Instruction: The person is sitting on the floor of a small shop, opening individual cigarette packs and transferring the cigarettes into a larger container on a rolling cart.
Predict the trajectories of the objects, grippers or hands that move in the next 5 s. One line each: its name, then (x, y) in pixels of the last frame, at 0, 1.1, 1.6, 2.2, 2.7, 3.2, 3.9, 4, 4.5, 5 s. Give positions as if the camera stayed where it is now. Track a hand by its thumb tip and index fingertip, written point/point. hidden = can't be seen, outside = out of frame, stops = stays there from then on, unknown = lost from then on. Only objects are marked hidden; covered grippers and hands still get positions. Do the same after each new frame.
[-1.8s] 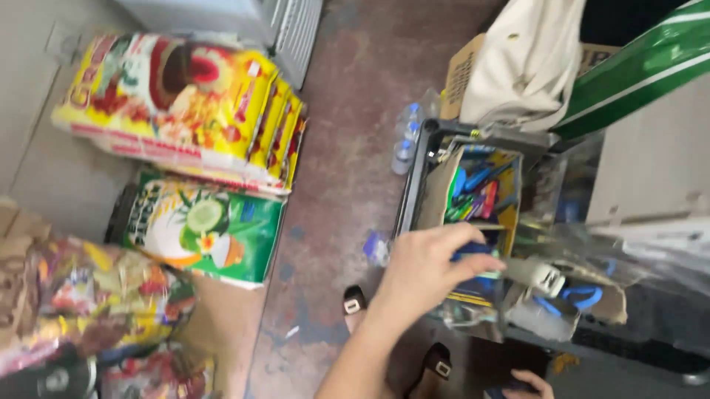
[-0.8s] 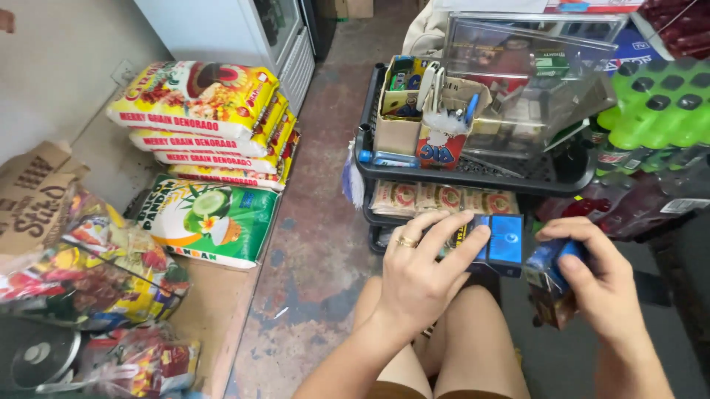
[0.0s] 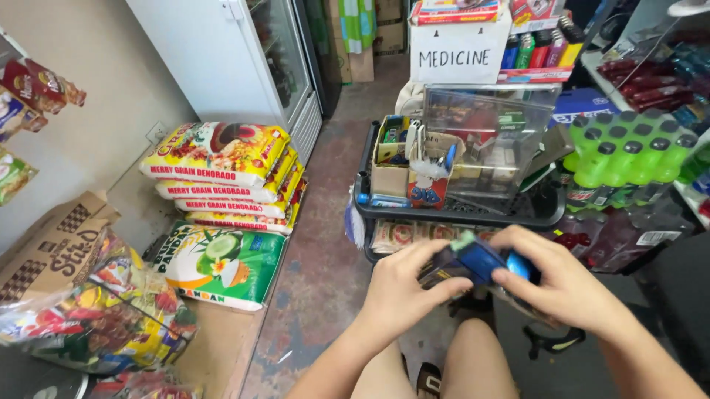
blue cigarette pack: (464, 264) (461, 266) (476, 262) (463, 243) (462, 252) (467, 257) (473, 274) (474, 273) (484, 284) (492, 305)
blue cigarette pack: (519, 284) (536, 316) (490, 303) (483, 297) (481, 314) (486, 313) (481, 323) (483, 326) (484, 344) (483, 354)
left hand: (467, 279)/(443, 239) (459, 294)/(436, 252) (484, 320)/(461, 311) (487, 318)/(471, 251) (482, 331)/(472, 286) (482, 332)/(479, 281) (478, 320)/(482, 287) (480, 338)/(483, 296) (479, 362)/(488, 318) (474, 346)/(482, 320)
right hand: (499, 272)/(492, 244) (545, 301)/(507, 264) (512, 260)/(494, 227) (488, 276)/(487, 275) (498, 257)/(487, 233) (473, 268)/(464, 242) (472, 280)/(454, 255) (475, 280)/(457, 252) (482, 275)/(470, 267) (534, 289)/(490, 279)

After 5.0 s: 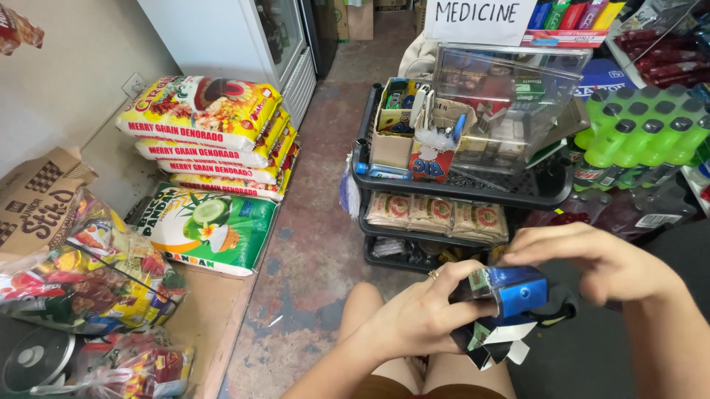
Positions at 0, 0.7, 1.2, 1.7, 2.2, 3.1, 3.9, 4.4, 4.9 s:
blue cigarette pack: (505, 292) (535, 329) (499, 274) (504, 277) (495, 280) (486, 274) (469, 266) (483, 277) (474, 268)
blue cigarette pack: (493, 341) (510, 381) (497, 333) (500, 352) (497, 345) (488, 331) (481, 321) (485, 331) (482, 323)
left hand: (482, 332)/(494, 307) (489, 382)/(518, 353) (488, 353)/(498, 304) (483, 361)/(503, 323) (486, 360)/(500, 317) (480, 333)/(488, 302) (477, 339)/(484, 295) (475, 348)/(488, 305) (478, 339)/(481, 296)
right hand: (558, 279)/(505, 264) (471, 276)/(475, 285) (516, 295)/(504, 254) (502, 262)/(490, 243) (485, 260)/(470, 232) (500, 251)/(500, 252) (485, 255)/(457, 252) (492, 264)/(477, 257) (485, 257)/(491, 241)

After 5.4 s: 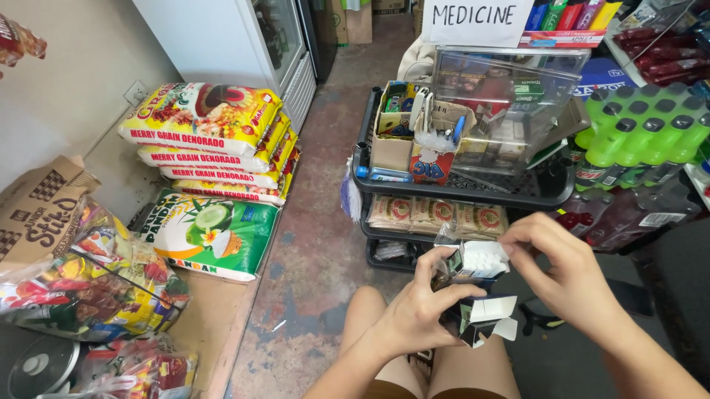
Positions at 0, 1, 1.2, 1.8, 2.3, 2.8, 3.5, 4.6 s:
blue cigarette pack: (474, 266) (469, 273) (468, 273) (464, 269) (464, 269) (461, 260) (452, 247) (456, 247)
blue cigarette pack: (479, 318) (481, 323) (481, 323) (478, 321) (478, 322) (476, 310) (469, 293) (472, 294)
bunch of white cigarettes: hidden hidden hidden (490, 262) (493, 266) (523, 235) (502, 294) (510, 283)
left hand: (478, 334)/(479, 293) (475, 332)/(477, 295) (478, 336)/(479, 295) (476, 335)/(477, 294) (476, 338)/(477, 295) (471, 328)/(469, 285) (477, 321)/(460, 272) (476, 318)/(462, 268)
right hand: (510, 247)/(507, 247) (481, 286)/(485, 267) (484, 280)/(488, 269) (483, 273)/(481, 263) (497, 276)/(494, 273) (537, 244)/(531, 238) (515, 307)/(511, 298) (506, 282)/(511, 275)

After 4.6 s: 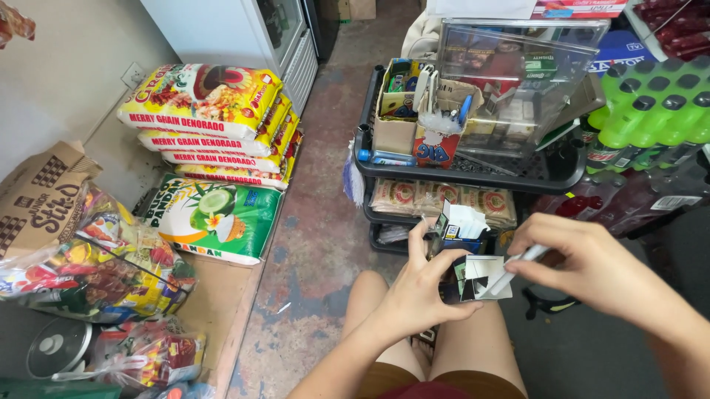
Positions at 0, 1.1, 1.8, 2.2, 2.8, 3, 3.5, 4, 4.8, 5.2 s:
blue cigarette pack: (458, 232) (449, 225) (461, 241) (459, 245) (459, 245) (459, 242) (443, 219) (447, 219) (454, 242) (457, 245)
blue cigarette pack: (474, 280) (467, 273) (483, 296) (481, 296) (476, 296) (476, 294) (461, 269) (462, 271) (476, 295) (478, 298)
bunch of white cigarettes: (514, 269) (489, 278) hidden hidden hidden hidden hidden hidden hidden hidden
bunch of white cigarettes: hidden hidden hidden hidden (480, 250) (491, 240) (543, 250) (508, 266) hidden hidden
left hand: (477, 304)/(465, 254) (474, 296)/(462, 251) (483, 302)/(471, 261) (479, 290)/(476, 266) (472, 302)/(471, 266) (473, 300)/(475, 265) (464, 288)/(454, 245) (468, 290)/(457, 245) (475, 298)/(470, 265) (477, 301)/(470, 266)
right hand: (510, 268)/(515, 261) (519, 276)/(504, 264) (514, 262)/(500, 245) (497, 271)/(475, 239) (481, 258)/(488, 250) (494, 249)/(493, 247) (591, 249)/(583, 243) (527, 271)/(522, 269) (483, 269)/(467, 235) (476, 269)/(477, 243)

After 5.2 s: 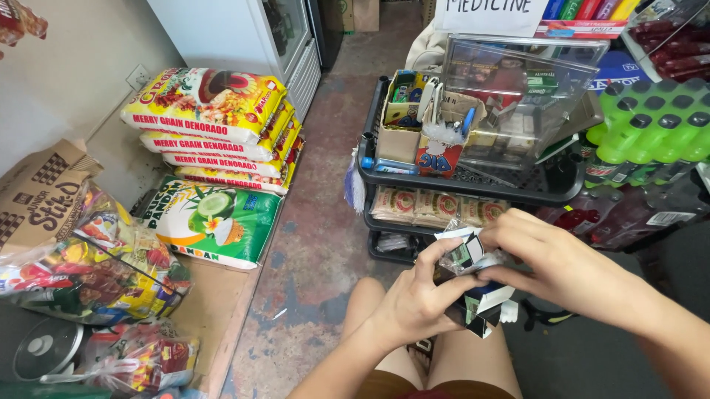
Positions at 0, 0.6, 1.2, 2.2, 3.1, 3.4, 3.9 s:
blue cigarette pack: (464, 255) (464, 246) (458, 235) (456, 230) (463, 234) (448, 222) (453, 218)
blue cigarette pack: (484, 308) (481, 298) (473, 283) (470, 281) (470, 285) (464, 270) (475, 268)
bunch of white cigarettes: hidden (499, 238) (549, 274) (510, 283) (497, 289) (480, 276) (485, 275)
left hand: (482, 311)/(476, 276) (480, 312)/(477, 270) (476, 306)/(467, 262) (474, 300)/(465, 255) (476, 312)/(467, 257) (475, 298)/(457, 246) (482, 309)/(465, 252)
right hand: (483, 279)/(484, 253) (515, 243)/(528, 233) (592, 271)/(597, 254) (534, 300)/(531, 282) (508, 318)/(490, 275) (509, 341)/(505, 261) (526, 306)/(517, 268)

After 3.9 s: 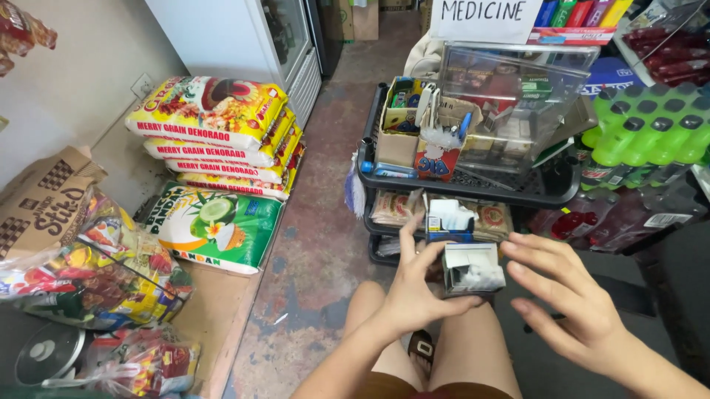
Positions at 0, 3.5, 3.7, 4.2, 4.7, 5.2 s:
blue cigarette pack: (448, 223) (545, 274) (572, 266) (498, 251) (491, 231) (485, 218)
blue cigarette pack: (470, 272) (547, 327) (584, 337) (520, 323) (495, 306) (487, 288)
left hand: (477, 311)/(460, 255) (537, 311)/(536, 283) (567, 355)/(585, 305) (504, 323)/(516, 283) (478, 315)/(495, 272) (472, 301)/(492, 257)
right hand: (520, 307)/(510, 270) outside outside (531, 285)/(529, 253) (518, 264)/(526, 251) (516, 248)/(517, 234)

